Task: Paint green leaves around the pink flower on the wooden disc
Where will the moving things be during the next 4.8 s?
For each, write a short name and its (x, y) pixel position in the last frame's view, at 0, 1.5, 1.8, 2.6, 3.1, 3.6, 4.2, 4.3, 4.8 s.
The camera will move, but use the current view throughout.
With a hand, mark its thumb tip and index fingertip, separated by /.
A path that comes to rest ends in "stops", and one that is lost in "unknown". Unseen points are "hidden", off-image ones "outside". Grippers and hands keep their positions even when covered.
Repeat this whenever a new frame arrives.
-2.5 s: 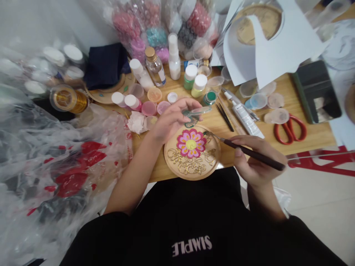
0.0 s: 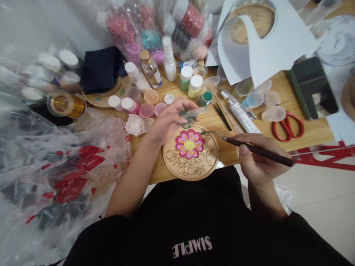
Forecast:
palette knife with dark wooden handle: (249, 147) (262, 148) (252, 150) (244, 151) (244, 152) (245, 153) (241, 153) stops
right hand: (237, 145)/(236, 140) (247, 143)/(248, 140) (237, 145)/(235, 143) (231, 148)/(231, 145) (231, 147)/(230, 146) (232, 148)/(230, 146) (229, 149)/(227, 147) stops

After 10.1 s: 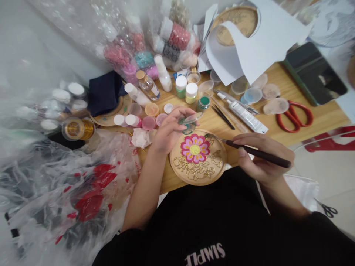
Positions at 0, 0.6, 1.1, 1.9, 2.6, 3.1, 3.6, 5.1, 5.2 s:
palette knife with dark wooden handle: (248, 149) (249, 150) (250, 149) (264, 126) (218, 136) (227, 120) (232, 119) (264, 136) (262, 137)
left hand: (186, 127)/(192, 115) (185, 128)/(192, 115) (185, 128)/(192, 115) (185, 128)/(191, 115) (186, 129)/(192, 115) (185, 129)/(193, 115) (183, 134)/(192, 115) stops
right hand: (236, 147)/(233, 145) (235, 148)/(234, 146) (237, 147)/(235, 145) (268, 120)/(260, 124) (208, 138)/(205, 132) (218, 119)/(214, 120) (229, 112)/(224, 120) (267, 127)/(259, 134) (263, 129)/(255, 136)

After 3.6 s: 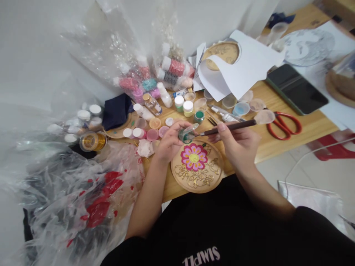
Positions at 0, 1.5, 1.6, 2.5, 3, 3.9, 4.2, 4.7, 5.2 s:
palette knife with dark wooden handle: (220, 129) (250, 143) (249, 145) (244, 149) (245, 149) (245, 155) (243, 156) (235, 152) (230, 157)
right hand: (216, 124)/(214, 130) (251, 136)/(246, 142) (249, 138)/(244, 144) (236, 147)/(233, 147) (238, 147)/(237, 147) (236, 152)/(234, 152) (235, 153)/(232, 154) (223, 147)/(225, 151) (220, 154)/(220, 157)

